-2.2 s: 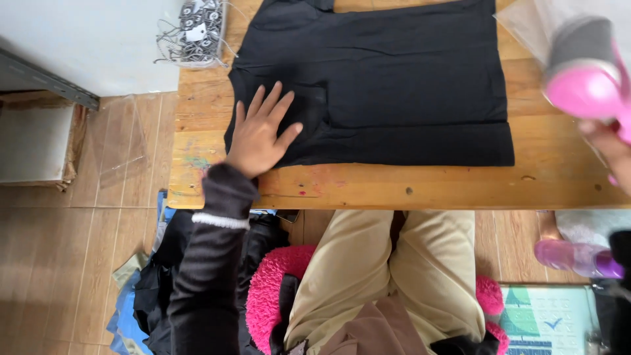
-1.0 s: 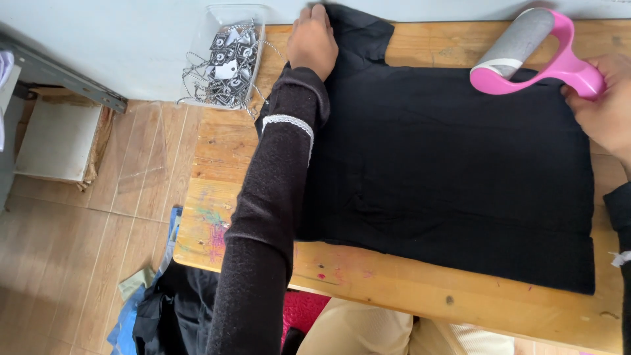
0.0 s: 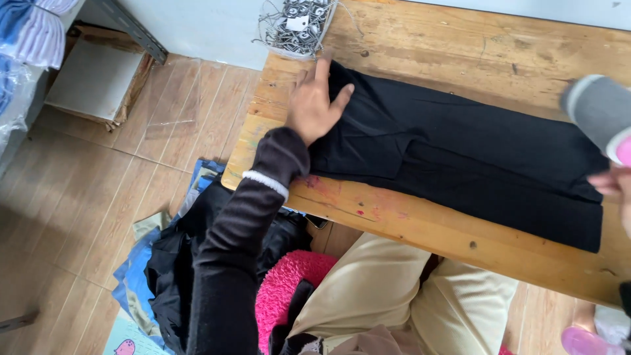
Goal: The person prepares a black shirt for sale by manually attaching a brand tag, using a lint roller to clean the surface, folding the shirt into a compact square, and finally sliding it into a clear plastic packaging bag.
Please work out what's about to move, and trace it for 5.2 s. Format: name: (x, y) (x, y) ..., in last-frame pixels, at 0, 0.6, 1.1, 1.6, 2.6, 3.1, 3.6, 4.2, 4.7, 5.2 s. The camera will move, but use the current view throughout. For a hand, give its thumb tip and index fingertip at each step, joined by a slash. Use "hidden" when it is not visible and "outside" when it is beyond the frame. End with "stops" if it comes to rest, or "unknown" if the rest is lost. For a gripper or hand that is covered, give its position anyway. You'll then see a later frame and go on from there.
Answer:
black shirt: (458, 156) (469, 163) (475, 162) (457, 195) (444, 167) (457, 163) stops
pink lint roller: (606, 120) (613, 123) (601, 127) (481, 143) (418, 84) (441, 119) (368, 89) (486, 110) (518, 145) (539, 135)
left hand: (350, 86)/(330, 51) (341, 88)/(356, 62) (371, 148)/(362, 101) (336, 171)/(340, 156) (347, 123)/(344, 85) (350, 179)/(342, 150) (341, 172)/(332, 149) (426, 111)/(432, 69) (454, 129)/(467, 103) (464, 110)/(459, 73)
right hand: (617, 168)/(597, 174) (612, 163)/(596, 159) (610, 169)/(605, 158) (504, 163)/(518, 150) (417, 126)/(427, 114) (461, 148)/(481, 127) (383, 108)/(396, 103) (503, 136)/(521, 118) (547, 174)/(562, 168) (576, 172)/(592, 161)

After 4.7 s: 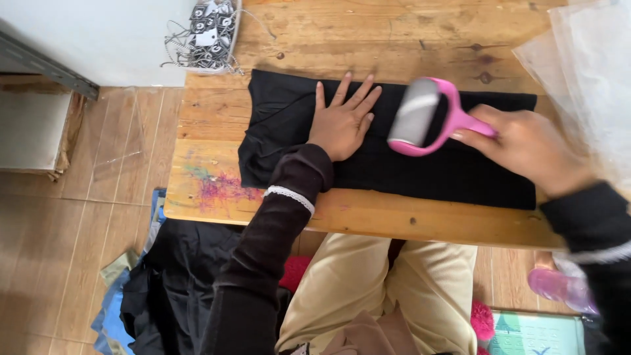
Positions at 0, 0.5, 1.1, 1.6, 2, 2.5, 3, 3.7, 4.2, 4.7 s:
black shirt: (385, 148) (385, 148) (385, 148) (385, 148) (385, 148) (385, 148) (385, 148) (402, 140) (435, 186) (419, 148)
pink lint roller: (434, 118) (450, 106) (441, 158) (630, 103) (577, 78) stops
left hand: (372, 115)/(380, 88) (369, 98)/(360, 62) (386, 117)/(381, 76) (392, 132)/(382, 85) (398, 153)/(372, 71) (398, 153)/(364, 65) (398, 150)/(376, 78) (473, 252)/(467, 206) (515, 276)/(523, 278) (416, 212)/(414, 204)
right hand: (460, 142)/(473, 133) (484, 135)/(496, 122) (474, 186)/(487, 182) outside (552, 106)/(540, 85) (374, 117)/(373, 115) (483, 117)/(487, 102) (505, 116)/(513, 100) unknown

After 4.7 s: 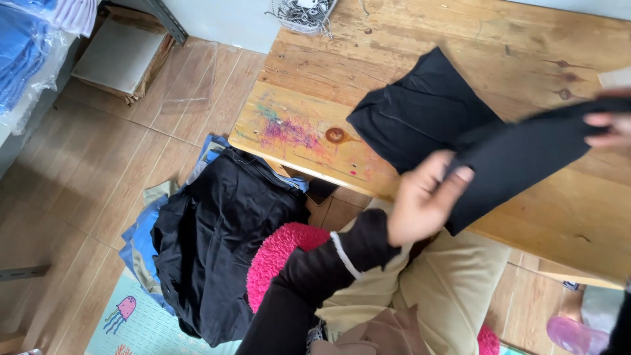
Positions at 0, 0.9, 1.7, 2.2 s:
black shirt: (473, 143) (427, 101) (449, 126) (449, 126)
left hand: (466, 174)/(465, 169) (381, 123)/(355, 82) (435, 111)/(448, 87) (448, 72)/(452, 40)
right hand: (588, 122)/(596, 97) (408, 164)/(407, 122) (426, 183)/(438, 137) (428, 212)/(437, 151)

